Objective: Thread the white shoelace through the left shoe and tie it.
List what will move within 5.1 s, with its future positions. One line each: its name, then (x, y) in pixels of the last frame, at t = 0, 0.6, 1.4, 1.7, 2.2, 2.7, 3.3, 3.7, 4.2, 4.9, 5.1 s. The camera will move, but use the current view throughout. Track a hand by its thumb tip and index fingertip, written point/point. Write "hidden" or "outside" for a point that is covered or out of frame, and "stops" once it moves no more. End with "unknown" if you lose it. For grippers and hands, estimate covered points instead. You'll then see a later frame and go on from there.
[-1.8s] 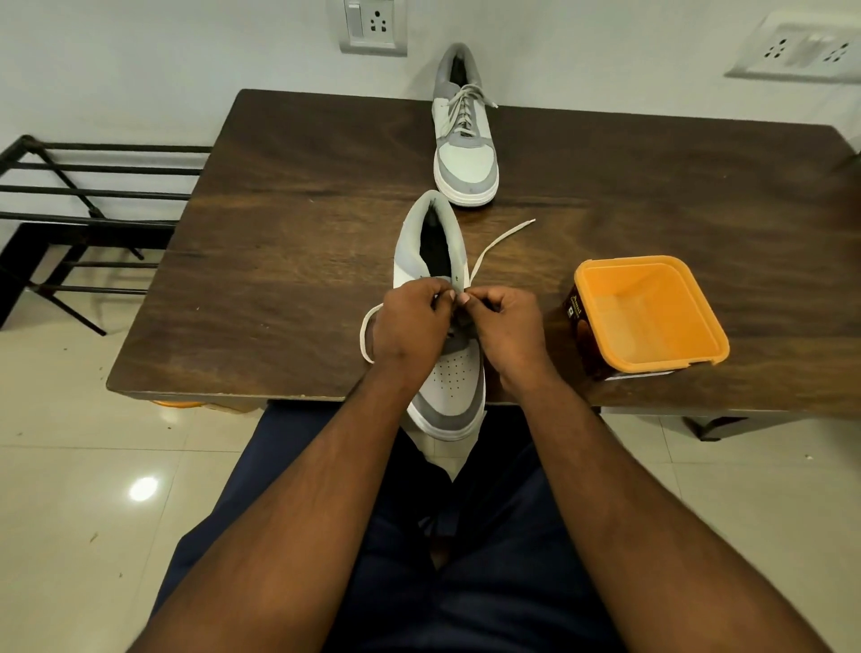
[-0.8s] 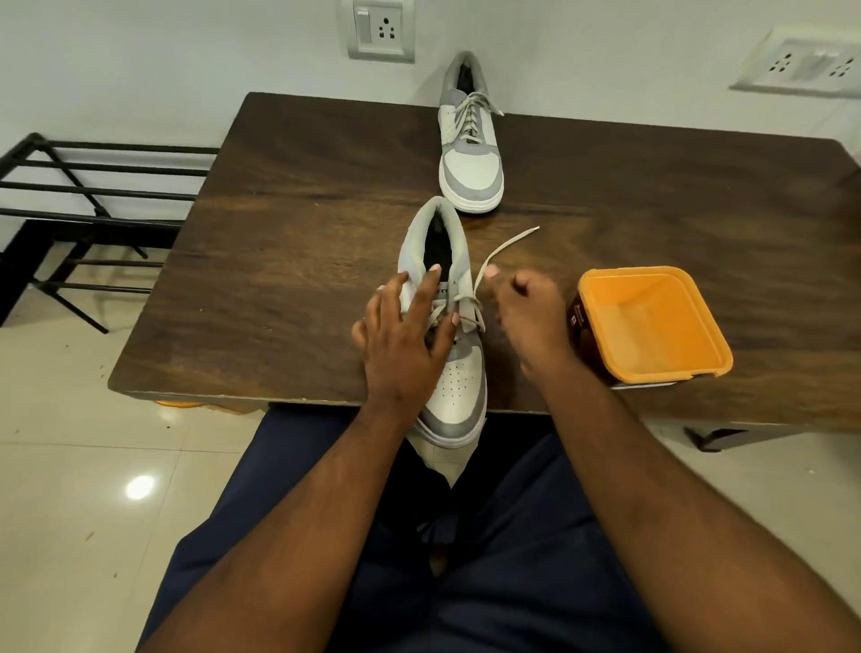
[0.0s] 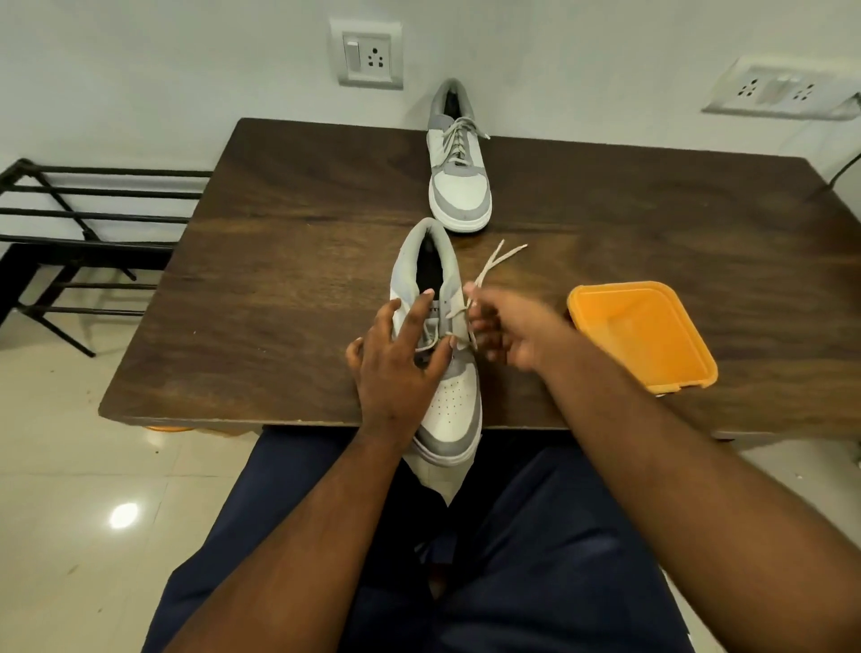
white shoelace: (457, 315) (460, 316) (444, 355) (441, 358) (444, 355) (436, 354) (439, 351) (442, 342) (430, 336) (426, 342) (424, 341)
left hand: (448, 337)/(424, 290) (449, 339)/(426, 293) (420, 358)/(427, 371) (423, 364)/(431, 369) (427, 374)/(425, 352) (417, 360)/(407, 324) (395, 358)/(395, 342) (421, 302)/(414, 313) (415, 310)/(421, 321) (411, 330)/(410, 323) (406, 324)/(412, 324)
right hand: (460, 289)/(469, 316) (493, 234)/(499, 237) (440, 371)/(438, 381) (456, 361)/(450, 355) (482, 350)/(467, 306) (435, 383)/(429, 349) (459, 355)/(448, 336) (458, 340)/(461, 325) (425, 314)/(421, 305) (427, 315)/(415, 326) (427, 319)/(416, 339)

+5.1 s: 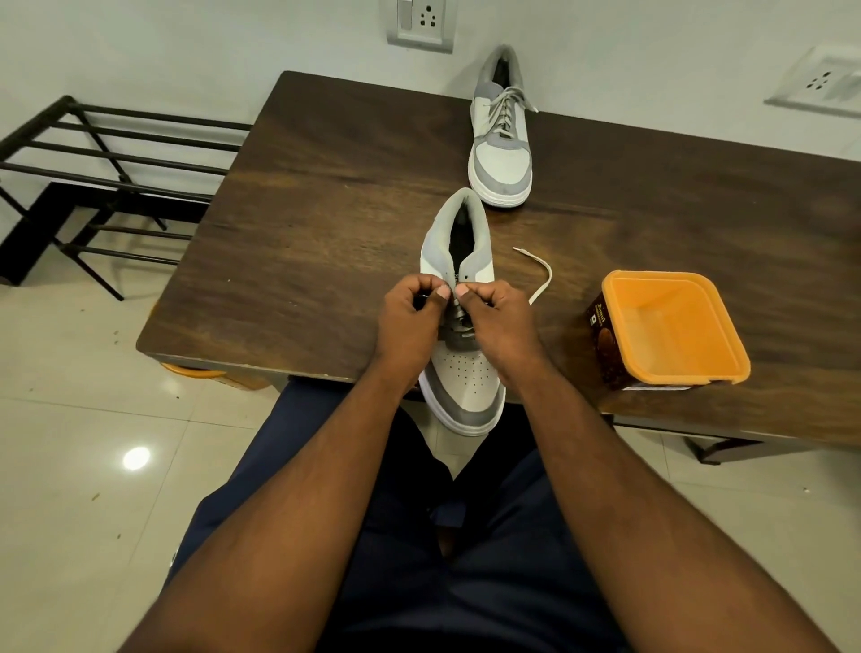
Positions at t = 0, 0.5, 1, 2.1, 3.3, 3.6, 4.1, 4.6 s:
white shoelace: (456, 308) (460, 306) (455, 300) (469, 305) (473, 304) (476, 297) (469, 294) (481, 295)
left hand: (439, 290)/(445, 291) (357, 276)/(352, 254) (322, 282)/(307, 273) (447, 256)/(442, 238) (461, 288)/(469, 289) (472, 279)/(475, 273) (463, 266)/(474, 267) (477, 269)/(487, 281)
right hand: (462, 286)/(449, 305) (439, 324)/(488, 267) (435, 330)/(496, 281) (460, 328)/(441, 333) (481, 292)/(480, 272) (485, 269)/(480, 268) (478, 270)/(473, 278) (492, 276)/(480, 274)

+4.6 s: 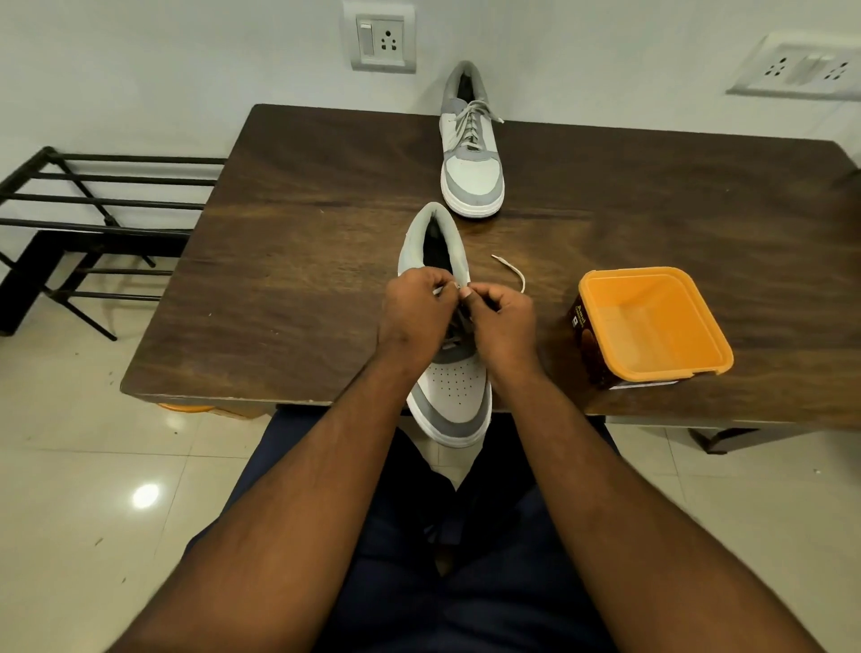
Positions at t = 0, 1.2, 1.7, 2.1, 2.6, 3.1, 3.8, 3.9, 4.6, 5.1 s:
white shoelace: (457, 308) (452, 303) (452, 306) (453, 325) (444, 319) (442, 318) (443, 302) (443, 303) (441, 312) (438, 310)
left hand: (450, 283)/(462, 294) (454, 317)/(430, 263) (450, 310)/(420, 271) (439, 328)/(455, 344) (441, 328)/(449, 340) (433, 318)/(437, 307) (403, 268)/(421, 258) (408, 286)/(427, 259) (425, 306)/(423, 266) (425, 299)/(421, 268)
right hand: (466, 288)/(454, 288) (473, 276)/(472, 278) (473, 314)/(491, 288) (469, 348)/(460, 332) (446, 339)/(441, 303) (441, 328)/(440, 291) (460, 282)/(452, 278) (457, 285)/(449, 285) (439, 273)/(434, 276) (439, 274)/(428, 279)

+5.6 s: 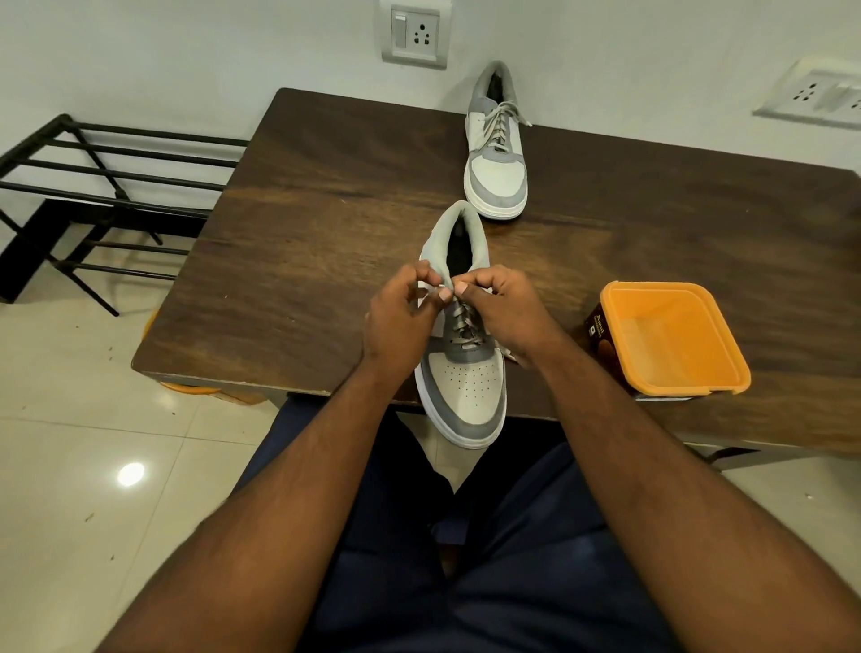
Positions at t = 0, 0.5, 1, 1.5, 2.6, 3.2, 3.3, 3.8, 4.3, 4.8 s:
white shoelace: (461, 310) (464, 302) (466, 307) (465, 308) (478, 273) (472, 289) (472, 292) (478, 291) (465, 297) (465, 304)
left hand: (452, 290)/(447, 278) (309, 306)/(306, 297) (435, 289)/(438, 286) (430, 289)/(429, 266) (486, 214)/(453, 124) (462, 291)/(454, 181) (456, 279)/(444, 190) (482, 273)/(484, 298) (396, 294)/(385, 278) (420, 301)/(415, 315)
right hand: (456, 285)/(443, 298) (498, 278)/(490, 257) (487, 295)/(483, 292) (495, 287)/(496, 278) (518, 212)/(497, 148) (499, 282)/(483, 289) (492, 302)/(488, 312) (481, 281)/(470, 288) (504, 302)/(493, 271) (507, 308)/(509, 326)

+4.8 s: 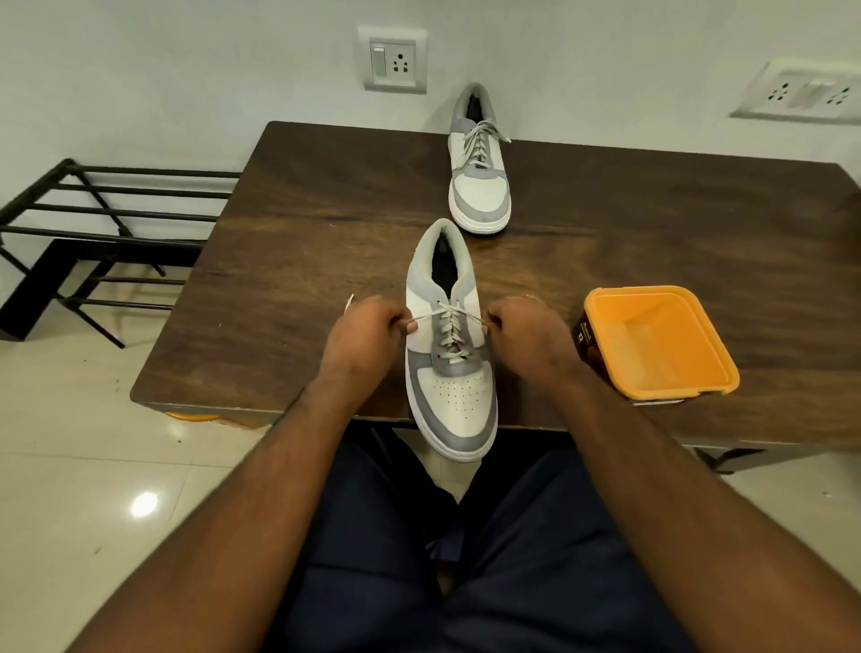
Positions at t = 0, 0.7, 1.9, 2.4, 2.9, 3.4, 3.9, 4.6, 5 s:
white and grey sneaker: (448, 342) (448, 342) (448, 342) (448, 342) (448, 342) (448, 342) (448, 342) (423, 281) (422, 182)
white shoelace: (451, 319) (448, 317) (446, 314) (440, 328) (446, 328) (444, 323) (443, 326) (420, 136) (420, 136)
left hand: (406, 318)/(402, 332) (426, 274)/(435, 267) (442, 280)/(440, 287) (436, 293)/(428, 271) (446, 297)/(434, 317) (408, 345)/(392, 365) (378, 342)/(379, 354) (401, 290)/(393, 272) (409, 182)/(402, 175)
right hand: (492, 320)/(495, 338) (459, 262)/(456, 267) (447, 307)/(458, 299) (452, 305)/(456, 313) (448, 315)/(466, 295) (488, 289)/(509, 278) (497, 313)/(511, 299) (439, 295)/(445, 276) (435, 195)/(439, 174)

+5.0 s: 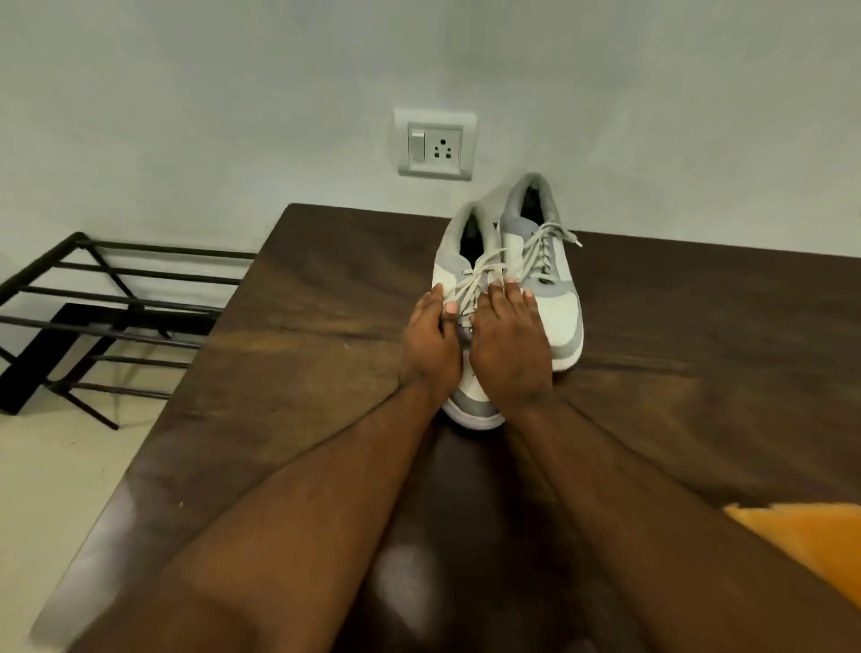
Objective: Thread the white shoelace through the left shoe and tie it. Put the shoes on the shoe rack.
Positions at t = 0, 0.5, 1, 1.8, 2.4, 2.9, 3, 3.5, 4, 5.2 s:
white and grey sneaker: (467, 314) (461, 265) (461, 265) (461, 265) (461, 265) (461, 265) (461, 265) (462, 260) (467, 407) (444, 411)
white and grey sneaker: (545, 272) (545, 272) (545, 272) (545, 272) (545, 272) (545, 272) (545, 272) (537, 267) (562, 419) (481, 523)
orange plastic tub: (805, 545) (805, 545) (805, 545) (761, 343) (705, 252) (714, 248) (742, 236) (728, 252) stops
left hand: (447, 301)/(438, 286) (443, 250)/(433, 238) (548, 362)/(538, 325) (662, 402)/(640, 356) (652, 329)/(625, 262) (649, 307)/(640, 258) (635, 279)/(642, 240) (499, 325)/(484, 272) (503, 532)/(494, 447) (441, 578)/(412, 472)
right hand: (481, 319)/(487, 289) (470, 268)/(474, 240) (642, 374)/(635, 370) (782, 399)/(795, 396) (744, 277)/(725, 275) (736, 278)/(720, 223) (709, 264)/(696, 217) (512, 327)/(563, 280) (532, 537)/(597, 456) (572, 613)/(556, 582)

